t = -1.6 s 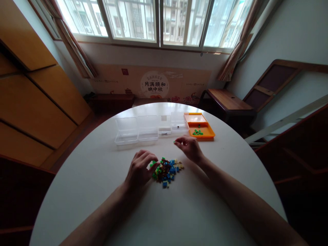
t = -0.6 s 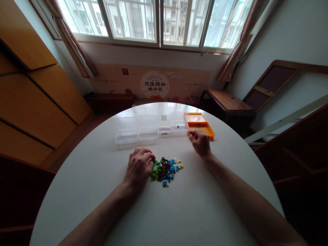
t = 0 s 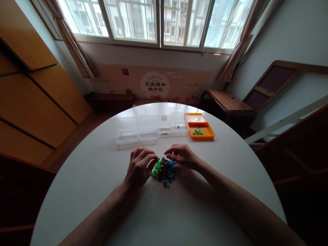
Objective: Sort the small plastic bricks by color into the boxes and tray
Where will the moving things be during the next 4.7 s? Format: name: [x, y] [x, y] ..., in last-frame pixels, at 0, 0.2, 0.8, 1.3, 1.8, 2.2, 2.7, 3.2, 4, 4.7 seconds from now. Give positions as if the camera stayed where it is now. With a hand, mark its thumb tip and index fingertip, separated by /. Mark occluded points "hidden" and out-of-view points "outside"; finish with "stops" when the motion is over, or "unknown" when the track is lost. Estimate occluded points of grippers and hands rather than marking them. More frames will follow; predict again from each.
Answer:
small green brick: hidden [160, 161] [160, 162] [160, 162] [168, 152] [198, 129] hidden hidden hidden hidden
right hand: [167, 156]/[165, 155] [163, 161]/[161, 164] [161, 163]/[161, 163] [160, 163]/[160, 163] [169, 151]/[168, 150] [198, 128]/[198, 127] [197, 130]/[195, 129] [193, 131]/[192, 131] [166, 157]/[164, 156] [162, 163]/[159, 162]

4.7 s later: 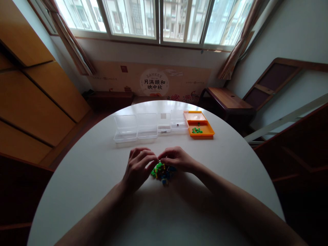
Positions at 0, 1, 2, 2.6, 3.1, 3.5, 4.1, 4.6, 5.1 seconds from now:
small green brick: [159, 161] [193, 130] hidden hidden hidden hidden hidden hidden hidden
small green brick: hidden hidden hidden [158, 161] [157, 162] [182, 134] [196, 128] hidden hidden
right hand: [161, 162]/[158, 161] [193, 128]/[192, 129] [189, 132]/[187, 130] [160, 163]/[157, 162] [160, 163]/[158, 163] [183, 134]/[182, 134] [198, 127]/[196, 125] [194, 129]/[192, 128] [178, 140]/[175, 140]

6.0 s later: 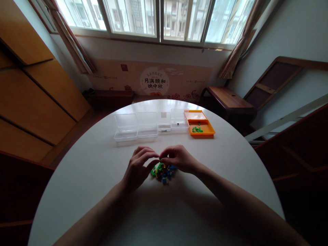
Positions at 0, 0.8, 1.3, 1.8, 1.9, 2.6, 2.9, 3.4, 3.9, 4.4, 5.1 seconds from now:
small green brick: [159, 159] [199, 128] hidden hidden hidden hidden hidden hidden hidden hidden hidden
small green brick: hidden hidden hidden hidden hidden [162, 160] [162, 160] [169, 147] [199, 128] hidden hidden
left hand: [159, 160]/[159, 158] [158, 161]/[160, 161] [158, 161]/[163, 161] [158, 161]/[162, 162] [159, 162]/[163, 162] [160, 160]/[161, 161] [160, 160]/[160, 161] [160, 161]/[160, 162] [158, 162]/[161, 163] [155, 161]/[165, 154] [156, 159]/[157, 161]
right hand: [160, 161]/[159, 161] [200, 128]/[198, 128] [195, 129]/[193, 129] [183, 137]/[180, 137] [181, 138]/[178, 138] [165, 162]/[161, 163] [162, 162]/[161, 162] [171, 148]/[170, 149] [199, 128]/[198, 128] [195, 130]/[193, 130] [182, 137]/[180, 137]

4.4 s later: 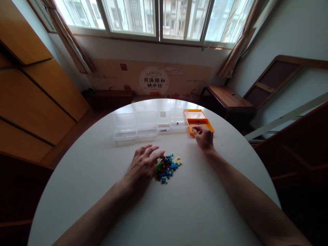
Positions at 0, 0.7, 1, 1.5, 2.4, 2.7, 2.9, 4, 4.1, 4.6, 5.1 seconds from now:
small green brick: hidden hidden [157, 156] [159, 159] [198, 127] hidden hidden hidden hidden hidden hidden
small green brick: hidden hidden hidden hidden hidden [149, 166] [149, 166] [158, 161] stops
left hand: [154, 160]/[164, 154] [155, 158]/[156, 160] [156, 156]/[156, 159] [157, 160]/[156, 162] [150, 158]/[155, 160] [143, 166]/[151, 166] [145, 167]/[151, 168] [156, 159]/[154, 162] [156, 159]/[155, 163] [157, 159]/[155, 163] [156, 158]/[156, 161]
right hand: [194, 129]/[192, 129] [181, 136]/[178, 136] [165, 153]/[163, 153] [161, 160]/[160, 162] [198, 127]/[196, 127] [195, 129]/[192, 129] [194, 129]/[192, 129] [162, 163]/[160, 162] [161, 162]/[160, 163] [162, 163]/[161, 162] [164, 160]/[163, 162]

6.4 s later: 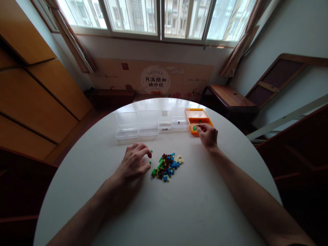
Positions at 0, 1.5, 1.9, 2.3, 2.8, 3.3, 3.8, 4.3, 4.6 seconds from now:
small green brick: [150, 163] [161, 160] [200, 129] [201, 126] hidden hidden hidden hidden hidden
left hand: [145, 163]/[149, 160] [160, 160]/[157, 160] [150, 152]/[150, 153] [155, 160]/[160, 159] [161, 163]/[163, 165] [161, 163]/[162, 165] [162, 162]/[163, 162] [161, 161]/[159, 161] [161, 160]/[157, 160]
right hand: [197, 127]/[197, 127] [163, 158]/[163, 160] [194, 127]/[194, 127] [201, 125]/[202, 124] [186, 131]/[186, 131] [173, 147]/[171, 147] [169, 155]/[166, 156] [164, 161]/[161, 161] [165, 157]/[163, 157]

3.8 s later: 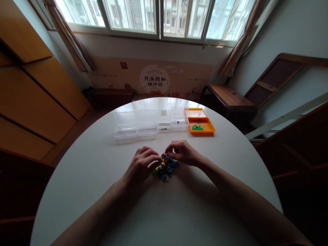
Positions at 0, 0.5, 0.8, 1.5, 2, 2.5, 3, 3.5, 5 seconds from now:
small dark brick: hidden [160, 160] [161, 157] [186, 118] [181, 121] stops
left hand: [161, 162]/[162, 162] [160, 161]/[158, 161] [160, 160]/[156, 160] [158, 160]/[156, 162] [156, 163]/[167, 157] [158, 160]/[165, 157] [159, 159]/[161, 161] [158, 160]/[162, 159] [159, 157]/[157, 161]
right hand: [168, 155]/[165, 156] [163, 161]/[160, 161] [164, 157]/[162, 157] [187, 117]/[186, 116] [178, 136]/[176, 136] [174, 142]/[171, 142] [172, 144]/[169, 144] [167, 153]/[162, 152] [162, 158]/[160, 160]

